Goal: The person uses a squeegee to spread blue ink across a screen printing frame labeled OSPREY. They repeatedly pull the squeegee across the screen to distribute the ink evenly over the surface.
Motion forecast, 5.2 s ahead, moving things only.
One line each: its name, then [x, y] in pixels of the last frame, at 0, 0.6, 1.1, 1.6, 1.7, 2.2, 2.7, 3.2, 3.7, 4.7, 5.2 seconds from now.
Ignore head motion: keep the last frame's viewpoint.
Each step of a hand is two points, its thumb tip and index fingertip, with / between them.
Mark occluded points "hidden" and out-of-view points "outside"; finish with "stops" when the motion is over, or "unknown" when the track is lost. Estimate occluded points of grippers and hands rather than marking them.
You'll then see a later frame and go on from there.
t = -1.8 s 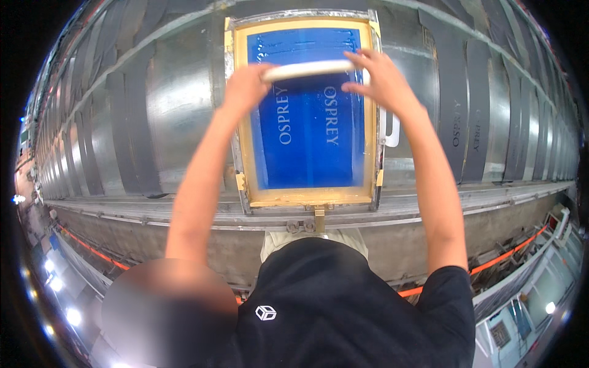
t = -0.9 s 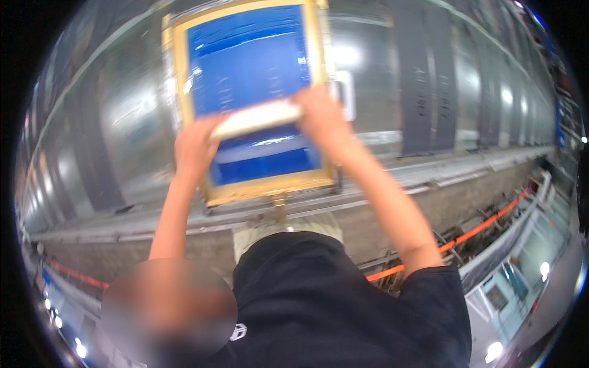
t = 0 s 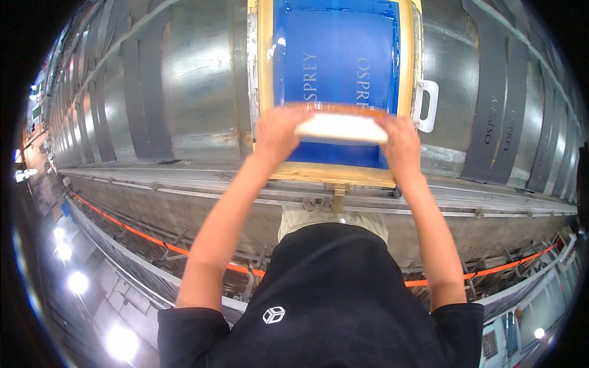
white squeegee with orange blade: [341, 127] [340, 160] [204, 155] [164, 160] [164, 166] [156, 124] [155, 74] [155, 148] [156, 49] [163, 154] [125, 161]
blue OSPREY screen printing frame: [337, 81] [331, 80] [183, 99] [146, 114] [146, 116] [147, 110] [147, 110] [147, 110] [147, 110] [152, 108] [107, 127]
left hand: [296, 122]/[310, 115] [299, 167]/[313, 151] [184, 168]/[185, 153] [148, 172]/[149, 159] [148, 177]/[149, 165] [143, 135]/[144, 123] [139, 88]/[143, 77] [143, 151]/[145, 143] [140, 65]/[142, 54] [152, 162]/[152, 152] [117, 169]/[116, 160]
right hand: [386, 138]/[379, 122] [430, 67]/[430, 63] [251, 58]/[257, 54] [184, 84]/[189, 80] [186, 83]/[191, 78] [177, 90]/[184, 76] [173, 72]/[169, 61] [174, 147]/[167, 139] [170, 48]/[176, 35] [204, 65]/[213, 59] [123, 105]/[130, 99]

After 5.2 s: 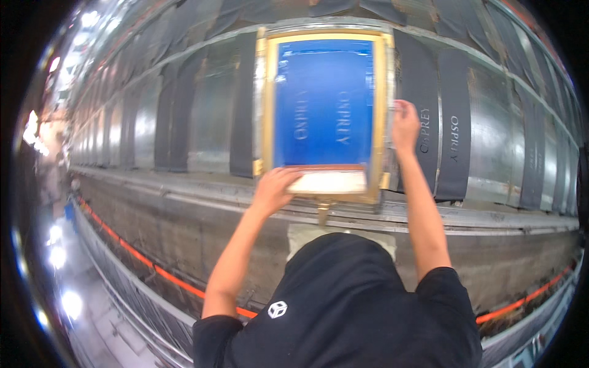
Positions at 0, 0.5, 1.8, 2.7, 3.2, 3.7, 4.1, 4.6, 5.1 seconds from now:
white squeegee with orange blade: [324, 181] [276, 170] [280, 150] [288, 109] [281, 163] [247, 167] [189, 166] [181, 159] [168, 116]
blue OSPREY screen printing frame: [323, 112] [282, 107] [283, 110] [283, 110] [283, 110] [248, 108] [189, 118] [196, 122] [193, 120]
left hand: [288, 190]/[300, 173] [241, 180]/[254, 165] [252, 151]/[261, 143] [258, 110]/[265, 103] [249, 167]/[259, 158] [225, 177]/[230, 162] [172, 173]/[178, 160] [167, 176]/[167, 163] [171, 133]/[168, 131]
right hand: [399, 102]/[398, 101] [345, 96]/[346, 95] [312, 159]/[307, 145] [317, 114]/[315, 102] [336, 122]/[350, 110] [302, 79]/[313, 83] [214, 103]/[223, 103] [221, 109]/[230, 106] [221, 106]/[228, 102]

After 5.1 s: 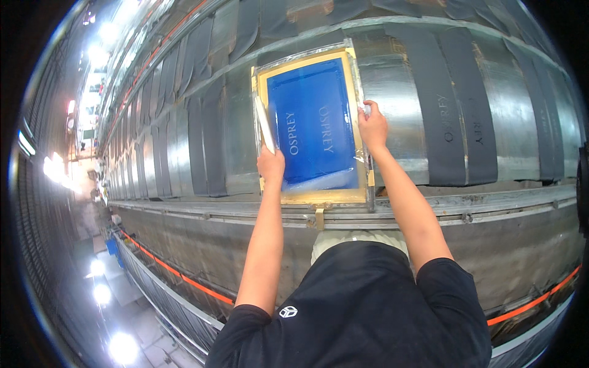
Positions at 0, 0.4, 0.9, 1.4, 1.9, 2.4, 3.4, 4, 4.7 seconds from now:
white squeegee with orange blade: [265, 127] [324, 141] [313, 174] [305, 80] [319, 177] [313, 76] [311, 77] [325, 174] [313, 182]
blue OSPREY screen printing frame: [310, 129] [312, 127] [316, 126] [308, 127] [308, 127] [308, 127] [308, 127] [308, 127] [293, 128]
left hand: [276, 150]/[267, 148] [304, 169]/[309, 148] [280, 187]/[291, 172] [282, 92]/[287, 87] [289, 183]/[297, 174] [289, 86]/[291, 82] [287, 89]/[288, 81] [295, 177]/[301, 169] [288, 195]/[293, 179]
right hand: [360, 109]/[366, 104] [362, 106]/[367, 102] [376, 105]/[377, 102] [335, 84]/[333, 72] [353, 181]/[343, 168] [335, 79]/[337, 70] [335, 80]/[341, 71] [357, 177]/[354, 164] [360, 91]/[361, 90]

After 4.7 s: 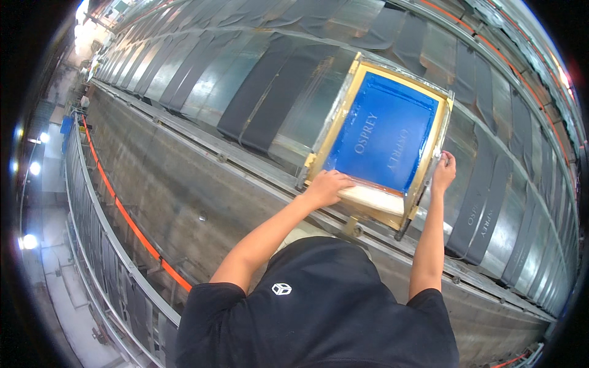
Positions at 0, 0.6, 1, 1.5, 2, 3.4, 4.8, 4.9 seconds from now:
white squeegee with orange blade: [368, 196] [256, 141] [242, 159] [284, 83] [270, 110] [271, 106] [260, 139] [255, 138]
blue OSPREY screen printing frame: [383, 142] [265, 95] [262, 97] [262, 89] [262, 89] [262, 89] [270, 96] [263, 92]
left hand: [335, 193]/[350, 182] [229, 141]/[241, 132] [221, 152]/[232, 145] [260, 82]/[269, 78] [249, 105]/[258, 101] [250, 102]/[256, 99] [238, 140]/[247, 132] [233, 140]/[242, 131]
right hand: [442, 153]/[441, 152] [326, 105]/[328, 105] [328, 106]/[330, 106] [296, 84]/[305, 76] [289, 122]/[290, 112] [292, 117]/[294, 109] [348, 105]/[350, 108] [343, 97]/[347, 99]

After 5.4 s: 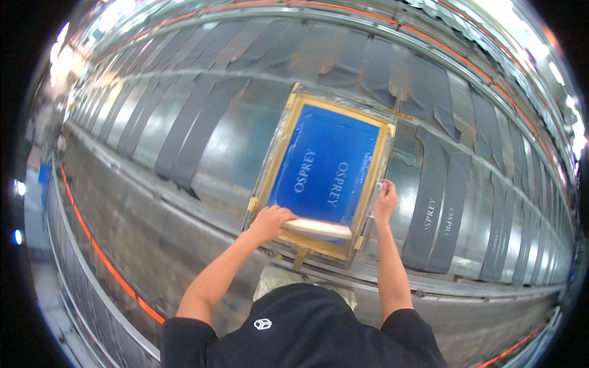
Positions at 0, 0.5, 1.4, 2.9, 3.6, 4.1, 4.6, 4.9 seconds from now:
white squeegee with orange blade: [316, 227] [294, 230] [331, 139] [300, 221] [341, 132] [298, 226] [301, 224] [238, 200]
blue OSPREY screen printing frame: [322, 176] [311, 174] [313, 172] [313, 172] [313, 172] [313, 172] [309, 172] [240, 148]
left hand: [284, 229]/[295, 219] [261, 229]/[275, 221] [307, 135]/[312, 131] [271, 211]/[280, 209] [317, 128]/[320, 123] [270, 215]/[278, 214] [272, 225]/[283, 216] [215, 202]/[223, 192]
right hand: [386, 183]/[383, 182] [374, 179]/[373, 177] [350, 151]/[354, 145] [328, 234]/[328, 223] [357, 143]/[362, 137] [326, 237]/[327, 228] [380, 173]/[382, 170] [311, 151]/[314, 149]

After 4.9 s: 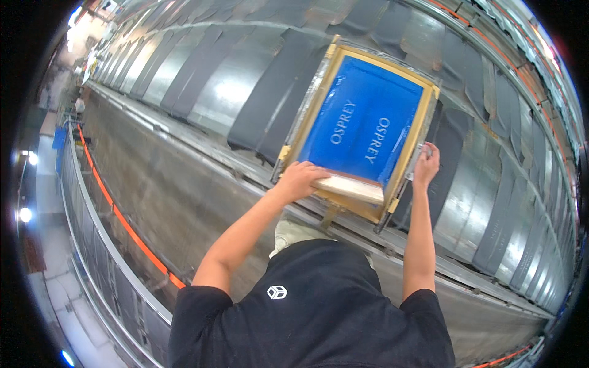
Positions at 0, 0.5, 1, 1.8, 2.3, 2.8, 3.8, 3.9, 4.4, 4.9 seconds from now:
white squeegee with orange blade: [347, 187] [273, 157] [274, 150] [292, 123] [310, 83] [307, 94] hidden hidden [272, 155] [270, 156]
blue OSPREY screen printing frame: [361, 129] [290, 103] [294, 105] [290, 101] stops
left hand: [314, 185]/[328, 175] [241, 154]/[256, 146] [247, 143]/[261, 136] [266, 114]/[276, 112] [283, 77]/[289, 73] [283, 88]/[289, 82] [300, 60]/[300, 53] [303, 62]/[302, 55] [246, 147]/[253, 142] [242, 149]/[254, 141]
right hand: [425, 146]/[426, 144] [353, 122]/[355, 120] [355, 122]/[358, 121] [315, 140]/[315, 129] [335, 94]/[339, 88] [330, 107]/[335, 98] [343, 73]/[350, 69] [342, 76]/[351, 72] [298, 176]/[298, 160] [367, 113]/[371, 112]

